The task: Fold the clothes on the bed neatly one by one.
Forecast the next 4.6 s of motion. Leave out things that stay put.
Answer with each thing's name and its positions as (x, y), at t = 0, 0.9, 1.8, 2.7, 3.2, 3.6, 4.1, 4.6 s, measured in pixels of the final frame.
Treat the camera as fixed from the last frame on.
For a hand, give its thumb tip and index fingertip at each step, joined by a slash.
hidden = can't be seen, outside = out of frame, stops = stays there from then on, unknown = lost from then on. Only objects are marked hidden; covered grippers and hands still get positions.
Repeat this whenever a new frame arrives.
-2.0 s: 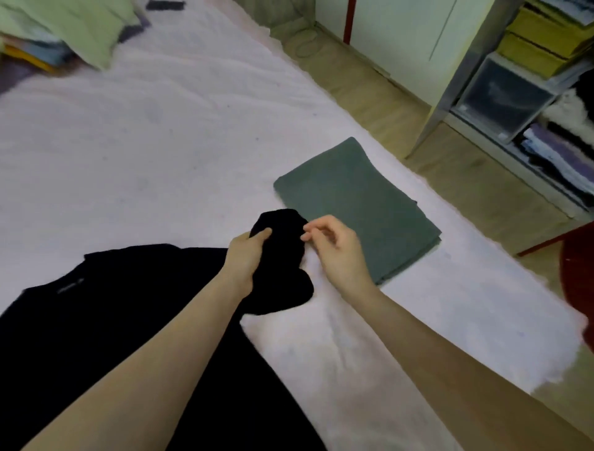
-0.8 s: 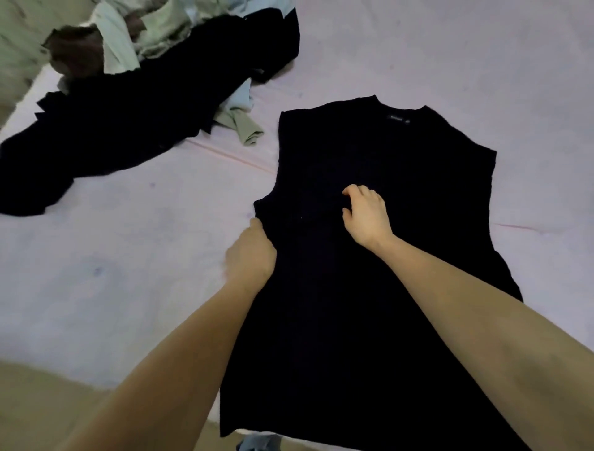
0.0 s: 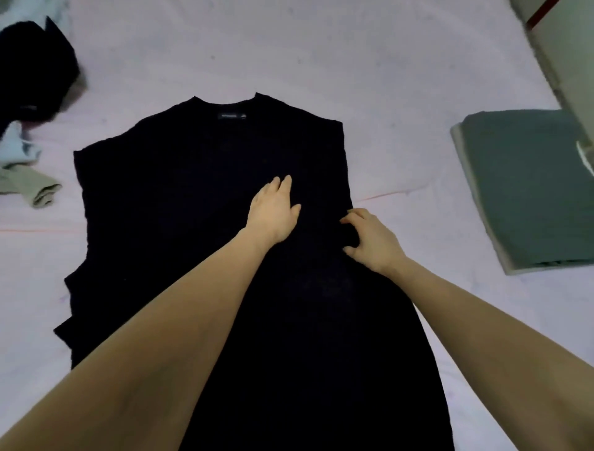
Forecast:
black long-sleeved top: (251, 316) (271, 283) (255, 285) (255, 285) (255, 285) (255, 285) (255, 285) (256, 291)
left hand: (297, 202)/(284, 171) (343, 146)/(329, 142) (317, 201)/(310, 172) (139, 297)/(137, 300) (166, 337)/(160, 294) outside/(178, 389) outside outside
right hand: (346, 248)/(343, 222) (358, 185)/(363, 193) (363, 232)/(372, 210) (203, 281)/(214, 244) (188, 308)/(194, 267) (248, 424)/(244, 371) outside/(338, 433) outside/(390, 436)

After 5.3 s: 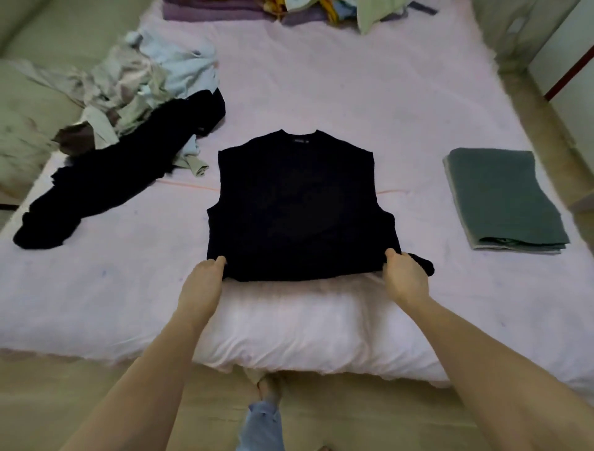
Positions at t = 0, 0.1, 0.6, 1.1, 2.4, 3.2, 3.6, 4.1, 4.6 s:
black long-sleeved top: (299, 228) (297, 217) (295, 197) (301, 197) (311, 79) (300, 194) (299, 233) stops
left hand: (206, 283)/(219, 275) (206, 253)/(219, 244) (230, 144)/(234, 141) (249, 138)/(247, 137) (260, 57)/(257, 54) (239, 216)/(245, 222) (250, 242)/(254, 247) (336, 200)/(336, 180) (310, 194)/(299, 176)
right hand: (399, 268)/(392, 268) (391, 237)/(386, 239) (350, 143)/(354, 150) (337, 132)/(341, 135) (383, 72)/(373, 68) (375, 223)/(366, 225) (379, 254)/(370, 256) (368, 193)/(369, 183) (358, 195)/(374, 185)

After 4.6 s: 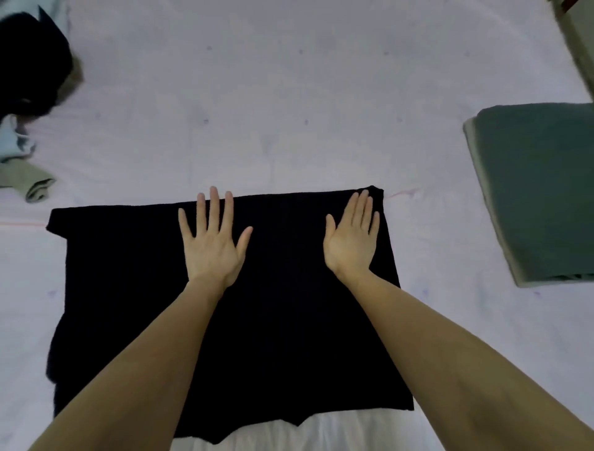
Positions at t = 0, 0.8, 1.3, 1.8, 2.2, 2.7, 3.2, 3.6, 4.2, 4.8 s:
black long-sleeved top: (232, 312) (230, 313) (215, 308) (220, 311) (228, 312) (239, 350) (297, 307) (310, 302) (318, 299) (311, 293)
left hand: (248, 228)/(225, 193) (114, 199)/(97, 204) (108, 267)/(105, 243) (114, 250)/(115, 219) (126, 268)/(125, 227) (191, 287)/(179, 222) (328, 255)/(313, 198) (341, 222)/(352, 191) (364, 194)/(362, 181) (342, 301)/(357, 247)
right hand: (332, 215)/(359, 194) (187, 198)/(203, 197) (176, 218)/(200, 194) (193, 201)/(215, 196) (216, 333)/(212, 318) (110, 417)/(193, 330) (312, 327)/(330, 319) (357, 306)/(380, 300) (386, 278)/(394, 277) (392, 351)/(399, 337)

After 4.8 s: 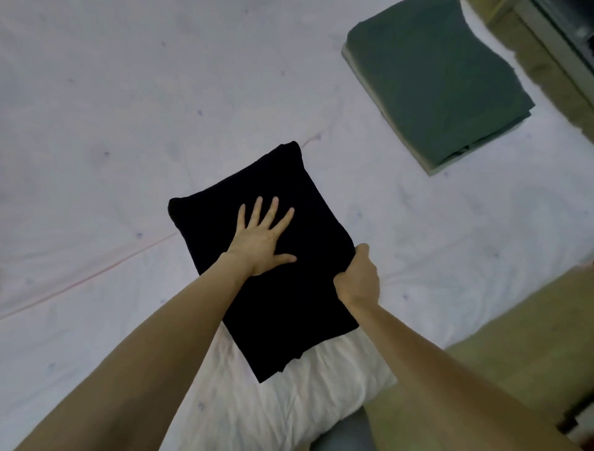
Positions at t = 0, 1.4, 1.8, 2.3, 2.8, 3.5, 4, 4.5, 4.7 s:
black long-sleeved top: (274, 260) (271, 264) (270, 253) (270, 253) (264, 254) (278, 254) (293, 228) (463, 55) (481, 38)
left hand: (296, 256)/(291, 206) (206, 202)/(178, 211) (188, 179)/(187, 178) (223, 193)/(214, 170) (247, 182)/(227, 173) (245, 200)/(227, 189) (267, 149)/(241, 133) outside outside
right hand: (348, 275)/(349, 262) (217, 190)/(236, 185) (219, 179)/(231, 175) (257, 181)/(265, 155) (319, 246)/(357, 235) (317, 300)/(334, 305) (379, 237)/(389, 219) (531, 85)/(575, 52) (530, 75)/(561, 51)

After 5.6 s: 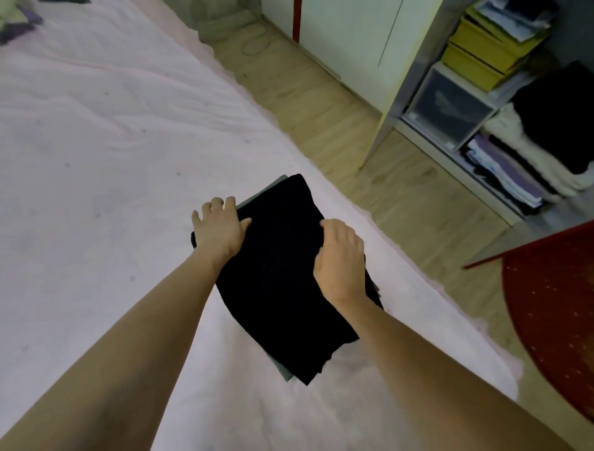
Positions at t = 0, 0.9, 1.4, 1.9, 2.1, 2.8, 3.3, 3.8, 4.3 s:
black long-sleeved top: (288, 274) (278, 265) stops
left hand: (248, 217)/(230, 201) (221, 211)/(206, 192) (278, 273)/(261, 243) (301, 377)/(293, 324) (259, 384)/(259, 343) outside outside outside outside
right hand: (324, 253)/(323, 226) (252, 201)/(255, 175) (288, 247)/(300, 223) (327, 295)/(346, 270) (328, 309)/(354, 292) outside outside outside outside

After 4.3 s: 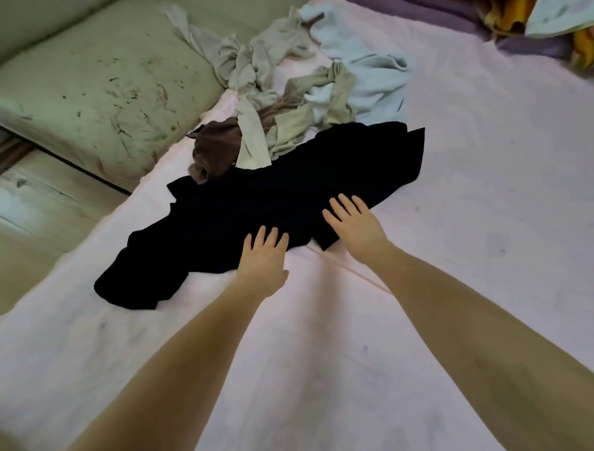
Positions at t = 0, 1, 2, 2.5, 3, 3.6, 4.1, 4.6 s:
black trousers: (265, 209) (287, 243) hidden hidden hidden hidden hidden hidden
left hand: (288, 265)/(283, 226) (432, 333)/(395, 270) unknown
right hand: (348, 230)/(325, 202) (450, 264)/(478, 302) unknown

